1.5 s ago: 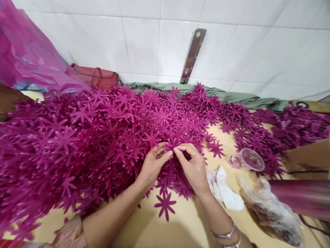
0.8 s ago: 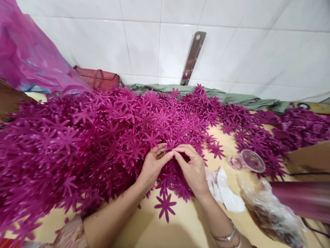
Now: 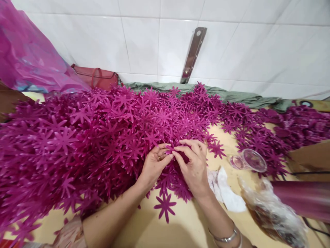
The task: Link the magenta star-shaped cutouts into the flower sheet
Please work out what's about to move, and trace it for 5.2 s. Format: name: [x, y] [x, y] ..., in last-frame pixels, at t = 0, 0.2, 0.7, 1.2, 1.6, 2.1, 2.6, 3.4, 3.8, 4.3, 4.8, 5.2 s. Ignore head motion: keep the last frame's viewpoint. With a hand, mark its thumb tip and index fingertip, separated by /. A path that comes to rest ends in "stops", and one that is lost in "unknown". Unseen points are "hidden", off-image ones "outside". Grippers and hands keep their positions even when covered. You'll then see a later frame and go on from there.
small stack of magenta star cutouts: [172, 149] [173, 148] [175, 149] [172, 148] [174, 150] [177, 148] [173, 148] [178, 146] [169, 143] [173, 148] stops
left hand: [175, 154]/[169, 146] [174, 152]/[170, 146] [171, 151]/[171, 148] [171, 151]/[171, 152] [173, 152]/[172, 149] [169, 149]/[171, 146] [170, 150]/[169, 151] [167, 154]/[171, 146] [164, 150]/[161, 140] [173, 155]/[167, 144] [169, 149]/[165, 142] [171, 151]/[167, 144]
right hand: [176, 151]/[175, 148] [177, 150]/[176, 150] [181, 149]/[179, 147] [176, 152]/[175, 141] [178, 151]/[180, 148] [185, 147]/[186, 148] unknown

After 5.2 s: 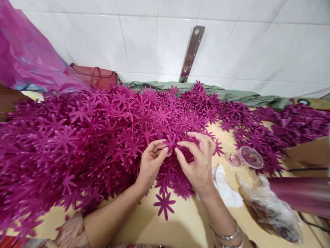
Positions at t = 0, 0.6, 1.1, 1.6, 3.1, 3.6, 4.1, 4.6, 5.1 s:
magenta star cutout: hidden hidden hidden hidden [194, 139] [194, 139] [185, 148] hidden hidden
left hand: [169, 148]/[166, 142] [174, 152]/[171, 146] [173, 151]/[172, 147] [170, 149]/[169, 148] [161, 143]/[160, 142] [166, 146]/[163, 137] [172, 150]/[172, 149] [171, 151]/[166, 140] [169, 149]/[166, 139]
right hand: [181, 149]/[180, 142] [179, 148]/[177, 150] [177, 151]/[176, 148] [175, 150]/[174, 148] [208, 136]/[193, 136] [193, 140]/[193, 147] [188, 144]/[190, 156] [177, 149]/[181, 143] [193, 144]/[193, 142]

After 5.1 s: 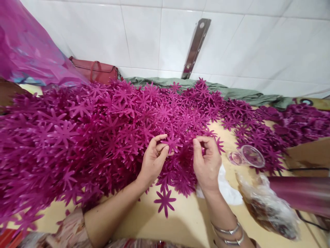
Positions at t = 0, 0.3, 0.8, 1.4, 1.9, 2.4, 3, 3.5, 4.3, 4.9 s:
magenta star cutout: hidden hidden hidden hidden hidden [193, 137] [178, 146] hidden hidden hidden
left hand: [171, 146]/[167, 137] [169, 145]/[164, 135] [175, 150]/[170, 138] [173, 148]/[171, 144] [170, 144]/[170, 146] [164, 141]/[161, 133] [173, 147]/[174, 142] [167, 143]/[167, 147] [171, 146]/[167, 148] [171, 146]/[167, 148]
right hand: [195, 142]/[194, 140] [198, 144]/[196, 136] [179, 147]/[177, 146] [177, 149]/[175, 144] [189, 142]/[188, 141] [203, 137]/[194, 135] [178, 146]/[179, 147] [185, 143]/[184, 147] [193, 141]/[189, 135] [190, 141]/[191, 142]

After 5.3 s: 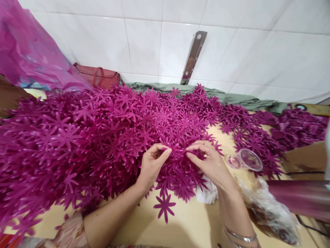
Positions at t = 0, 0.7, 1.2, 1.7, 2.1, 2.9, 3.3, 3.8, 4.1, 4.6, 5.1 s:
magenta star cutout: hidden hidden hidden hidden [194, 143] [186, 148] hidden hidden hidden hidden hidden
left hand: [172, 149]/[169, 151] [168, 147]/[161, 138] [173, 151]/[171, 147] [172, 151]/[173, 150] [164, 144]/[163, 145] [166, 146]/[163, 143] [171, 149]/[169, 149] [171, 150]/[170, 149] [173, 150]/[171, 151] [171, 150]/[168, 153] [169, 149]/[165, 152]
right hand: [187, 152]/[188, 149] [186, 149]/[192, 138] [178, 152]/[176, 149] [177, 153]/[178, 153] [198, 143]/[193, 141] [187, 151]/[185, 147] [175, 153]/[176, 148] [179, 150]/[178, 152] [175, 152]/[174, 151] [177, 151]/[176, 154] [184, 146]/[181, 148]

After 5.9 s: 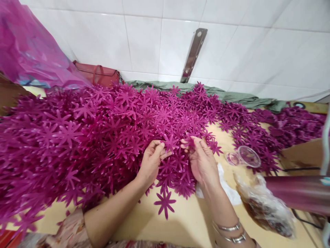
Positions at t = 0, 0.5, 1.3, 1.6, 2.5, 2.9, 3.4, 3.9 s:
magenta star cutout: hidden hidden hidden hidden hidden hidden [190, 141] [180, 146]
left hand: [166, 142]/[161, 145] [168, 144]/[166, 144] [172, 147]/[173, 148] [172, 147]/[173, 147] [171, 147]/[169, 150] [171, 145]/[168, 148] [161, 140]/[162, 141] [170, 146]/[172, 141]
right hand: [196, 139]/[188, 139] [191, 146]/[191, 135] [177, 149]/[176, 147] [177, 150]/[175, 150] [176, 148]/[175, 147] [190, 142]/[187, 143] [195, 139]/[189, 137] [183, 144]/[184, 148]

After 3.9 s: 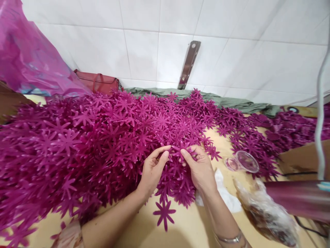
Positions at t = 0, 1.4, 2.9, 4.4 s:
left hand: [168, 152]/[170, 146] [169, 153]/[171, 154] [169, 154]/[169, 147] [171, 154]/[165, 142]
right hand: [181, 150]/[182, 153] [178, 155]/[177, 146] [183, 151]/[189, 159] [175, 156]/[178, 148]

